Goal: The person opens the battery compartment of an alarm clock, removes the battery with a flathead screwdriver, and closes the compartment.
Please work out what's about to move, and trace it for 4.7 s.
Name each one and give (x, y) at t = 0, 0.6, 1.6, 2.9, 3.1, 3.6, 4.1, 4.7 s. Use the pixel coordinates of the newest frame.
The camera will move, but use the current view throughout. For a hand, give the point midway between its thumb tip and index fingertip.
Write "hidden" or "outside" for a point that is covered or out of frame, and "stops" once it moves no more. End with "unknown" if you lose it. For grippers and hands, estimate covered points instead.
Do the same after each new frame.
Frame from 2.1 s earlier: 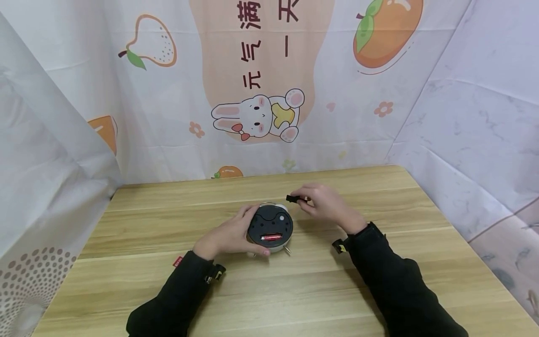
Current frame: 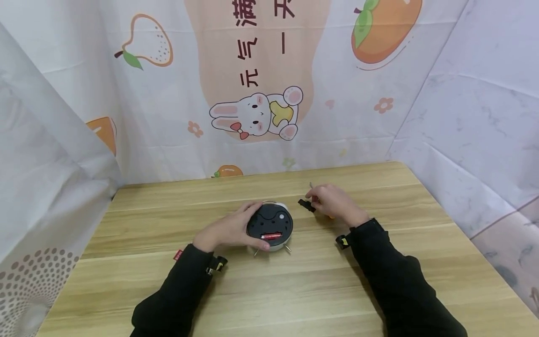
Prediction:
right hand: (315, 201) (317, 200) (320, 202) (324, 201) (324, 202) (326, 202) (327, 200) (324, 198)

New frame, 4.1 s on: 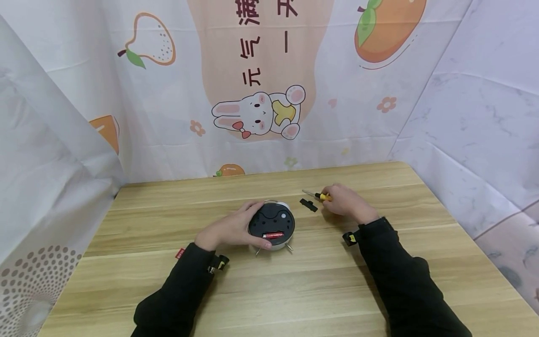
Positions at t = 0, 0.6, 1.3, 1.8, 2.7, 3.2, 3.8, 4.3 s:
yellow-handled flathead screwdriver: (323, 197) (325, 194) (314, 188) (305, 197) (307, 208) (308, 208) (310, 210) (309, 217)
right hand: (329, 199) (326, 198) (311, 193) (303, 203) (303, 214) (304, 213) (307, 216) (307, 225)

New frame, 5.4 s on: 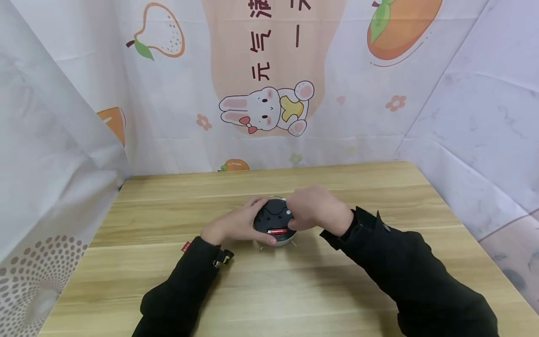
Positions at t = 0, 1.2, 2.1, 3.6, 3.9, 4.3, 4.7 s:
right hand: (303, 222) (308, 223) (312, 231) (312, 226) stops

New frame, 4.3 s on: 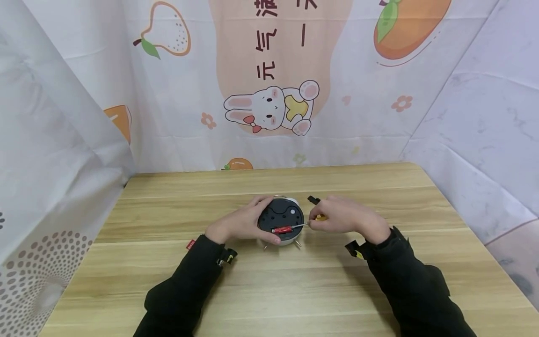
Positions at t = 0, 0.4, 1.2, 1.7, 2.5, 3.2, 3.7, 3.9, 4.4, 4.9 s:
yellow-handled flathead screwdriver: (318, 218) (319, 218) (328, 205) (337, 200) (344, 204) stops
right hand: (315, 227) (315, 226) (322, 213) (332, 203) (341, 200) (344, 201) (344, 201) (344, 201) (343, 195) (329, 193)

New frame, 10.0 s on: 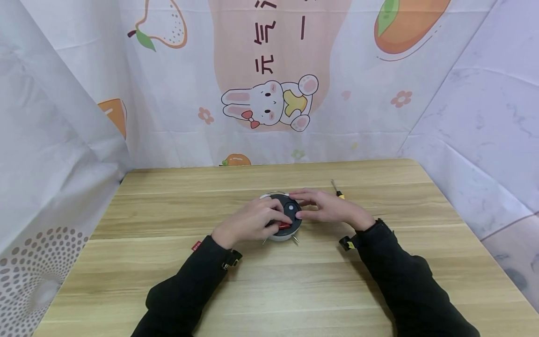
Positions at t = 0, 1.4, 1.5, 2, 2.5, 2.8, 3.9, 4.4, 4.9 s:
red battery: (281, 225) (279, 220) (279, 220) (277, 218) (261, 200) (245, 191) (228, 201) stops
left hand: (290, 225) (289, 225) (289, 225) (287, 223) (272, 204) (258, 196) (238, 204) stops

